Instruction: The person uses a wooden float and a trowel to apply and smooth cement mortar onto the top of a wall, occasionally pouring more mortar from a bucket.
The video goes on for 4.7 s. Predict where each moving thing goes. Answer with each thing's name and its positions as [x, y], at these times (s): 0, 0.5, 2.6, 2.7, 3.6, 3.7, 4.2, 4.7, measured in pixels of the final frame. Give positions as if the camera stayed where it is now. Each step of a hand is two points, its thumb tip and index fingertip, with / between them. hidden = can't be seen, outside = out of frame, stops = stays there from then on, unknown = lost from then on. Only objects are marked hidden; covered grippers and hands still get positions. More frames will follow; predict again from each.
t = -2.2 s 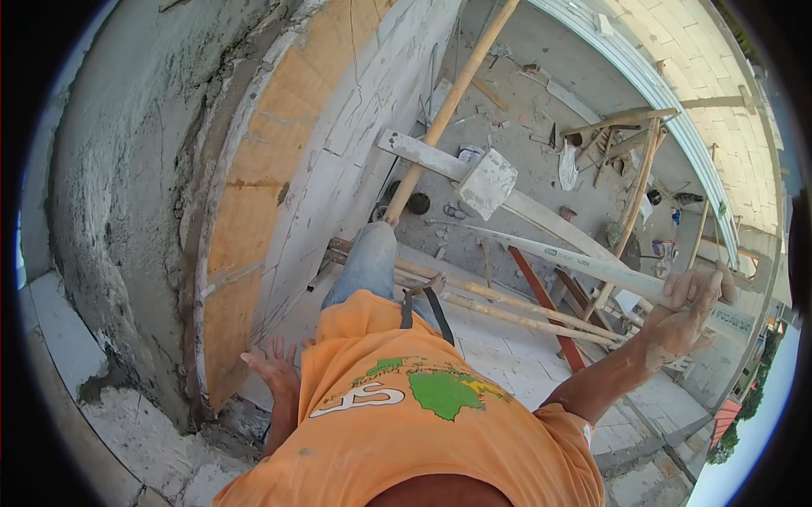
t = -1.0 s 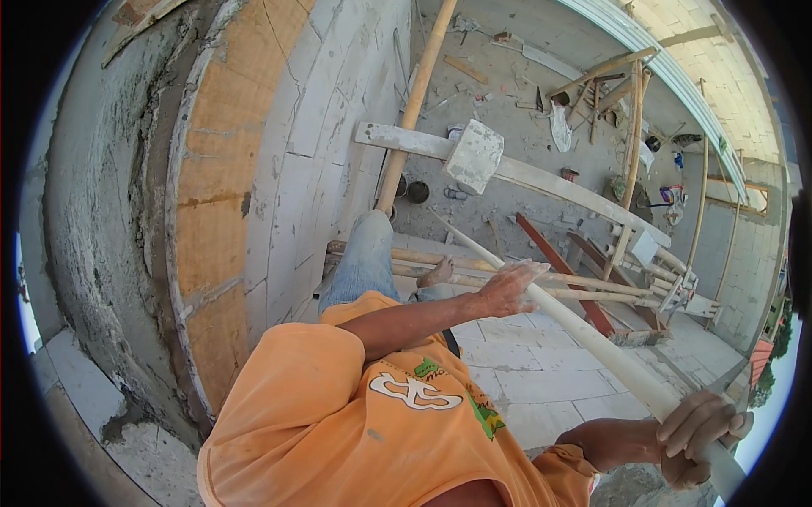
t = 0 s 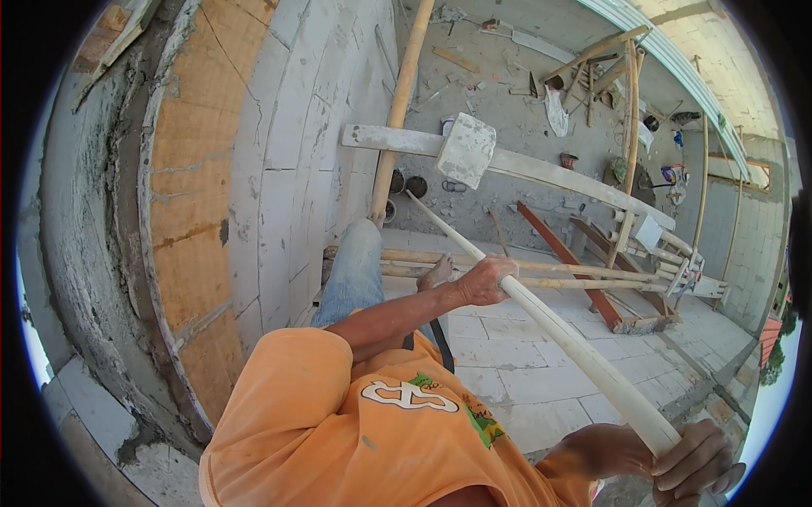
long white PVC pipe with hook: [552, 323] [548, 316] [564, 314] [565, 313] [562, 298] [562, 303] [562, 319] [557, 323]
left hand: [517, 292]/[510, 281] [508, 285]/[510, 273] [530, 289]/[536, 279] [530, 288]/[536, 278] [528, 278]/[533, 270] [529, 281]/[534, 272] [538, 292]/[542, 284] [530, 296]/[534, 288]
right hand: outside/[704, 501] [684, 488]/[714, 452] [720, 475]/[749, 435] [721, 470]/[749, 432] [717, 450]/[728, 424] [720, 468]/[714, 455] unknown

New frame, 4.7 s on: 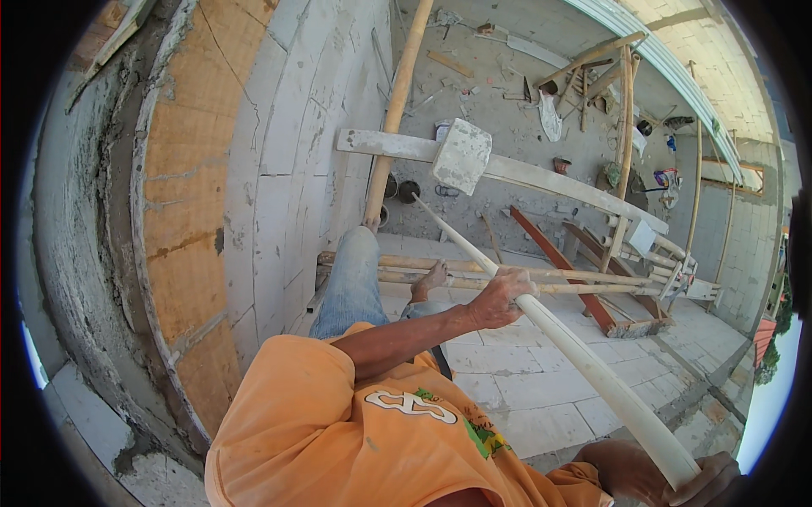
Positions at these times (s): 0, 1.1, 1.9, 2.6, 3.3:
long white PVC pipe with hook: [558, 332] [544, 302] [544, 312] [560, 328] [545, 317]
left hand: [528, 303]/[532, 295] [504, 276]/[510, 271] [512, 290]/[516, 283] [532, 304]/[536, 298] [506, 292]/[510, 287]

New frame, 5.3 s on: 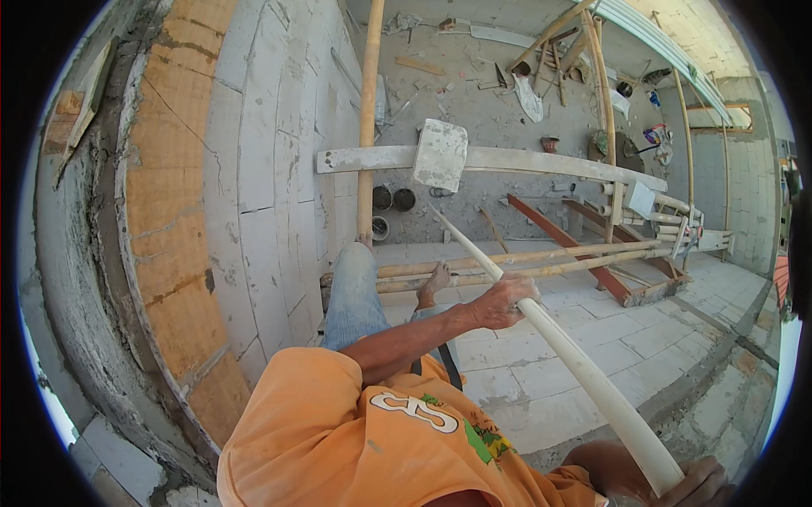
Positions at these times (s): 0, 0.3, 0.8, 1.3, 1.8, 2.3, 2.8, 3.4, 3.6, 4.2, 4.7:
long white PVC pipe with hook: [552, 333] [556, 317] [560, 299] [564, 305] [582, 314] [593, 329] [579, 336] [555, 364] [596, 355] [545, 377] [665, 345]
black mortar bucket: [403, 199] [403, 199] [403, 199] [403, 199] [403, 199] [403, 199] [404, 202] [395, 216] [396, 223] [390, 246] [395, 243]
left hand: [531, 312]/[535, 303] [529, 286]/[532, 269] [511, 271]/[525, 257] [532, 286]/[538, 264] [556, 305]/[566, 284] [569, 325]/[578, 308] [552, 314]/[568, 294] [532, 367]/[558, 337] [546, 398]/[589, 322] [489, 317]/[476, 312] [615, 475]/[635, 418]

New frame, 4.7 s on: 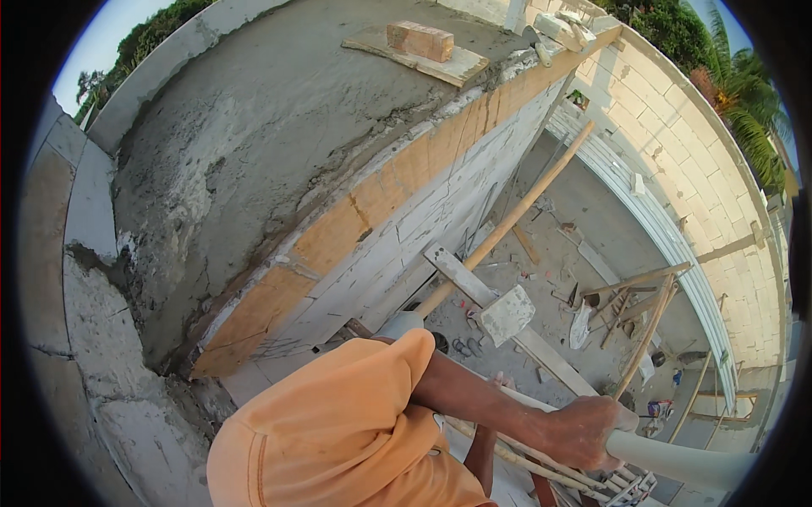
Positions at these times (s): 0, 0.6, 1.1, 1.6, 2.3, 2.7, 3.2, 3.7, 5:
long white PVC pipe with hook: [628, 446] [531, 422] [575, 442] [562, 409] [573, 394] [577, 422] [576, 475] outside outside
black mortar bucket: [439, 343] [440, 332] [439, 338] [444, 337] [456, 349] [471, 339] [488, 369] [527, 427] [491, 434]
left hand: [608, 470]/[621, 439] [492, 412]/[502, 400] [562, 439]/[559, 428] [497, 384]/[530, 341] [548, 401]/[542, 393] [547, 418]/[542, 411] [555, 470]/[550, 463] [523, 504]/[549, 488] [528, 346]/[540, 333]
right hand: [499, 380]/[506, 377] [594, 430]/[567, 442] [481, 385]/[507, 370] [528, 373]/[518, 389] [717, 384]/[684, 402] [699, 442]/[669, 456] outside outside outside

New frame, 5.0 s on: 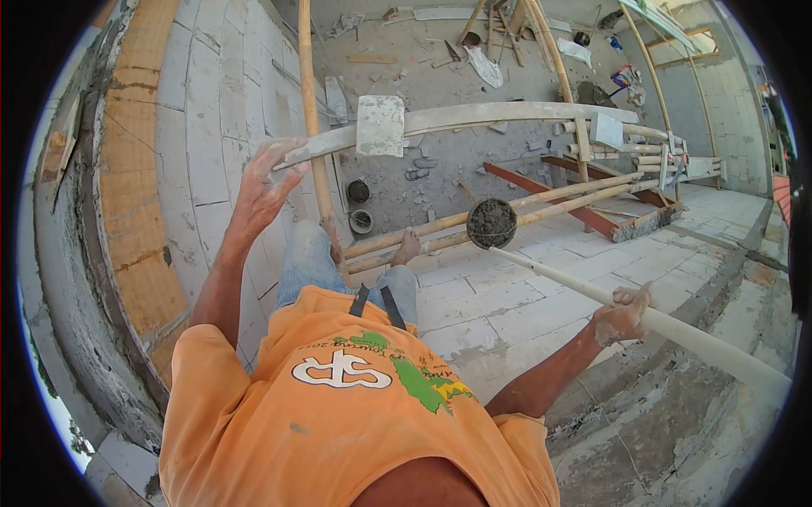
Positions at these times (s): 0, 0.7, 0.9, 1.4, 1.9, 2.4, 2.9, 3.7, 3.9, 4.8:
long white PVC pipe with hook: [609, 299] [485, 151] [438, 124] outside [385, 68] [361, 112] [368, 114] [411, 178] [424, 189] [437, 200]
right hand: [651, 284]/[643, 298] [423, 158]/[431, 182] [368, 170]/[380, 183] [333, 164]/[338, 153] [314, 164]/[319, 155] [300, 168]/[306, 158] [308, 172]/[314, 163] [333, 194]/[345, 191] [334, 200]/[342, 196] [329, 208]/[331, 200]

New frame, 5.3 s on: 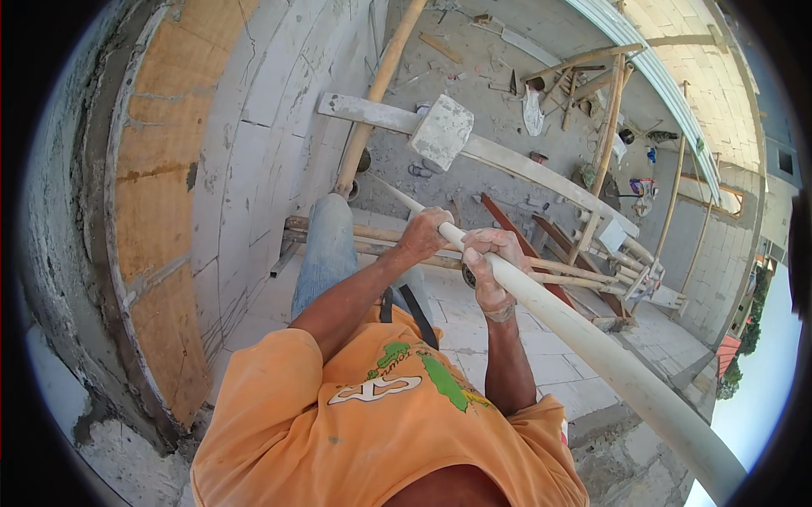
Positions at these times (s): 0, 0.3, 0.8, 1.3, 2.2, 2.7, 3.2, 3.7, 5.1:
long white PVC pipe with hook: [527, 290] [512, 287] [502, 293] [498, 311] [454, 256] [475, 281] [573, 303] [535, 308] [517, 315]
black mortar bucket: [363, 160] [363, 160] [363, 160] [363, 160] [288, 211] [273, 224] [321, 223] [356, 229] [364, 221]
left hand: [452, 235]/[449, 227] [439, 227]/[440, 217] [430, 223]/[433, 214] [436, 241]/[438, 230] [439, 244]/[434, 236] [455, 257]/[438, 255] [544, 333]/[530, 323] [449, 279]/[463, 238] [477, 289]/[480, 269]
right hand: [472, 251]/[476, 245] [454, 246]/[458, 239] [444, 249]/[450, 241] [448, 284]/[460, 278] [468, 290]/[477, 285] [518, 367]/[541, 302] [414, 230]/[420, 217] [493, 287]/[486, 303] [572, 350]/[557, 367]

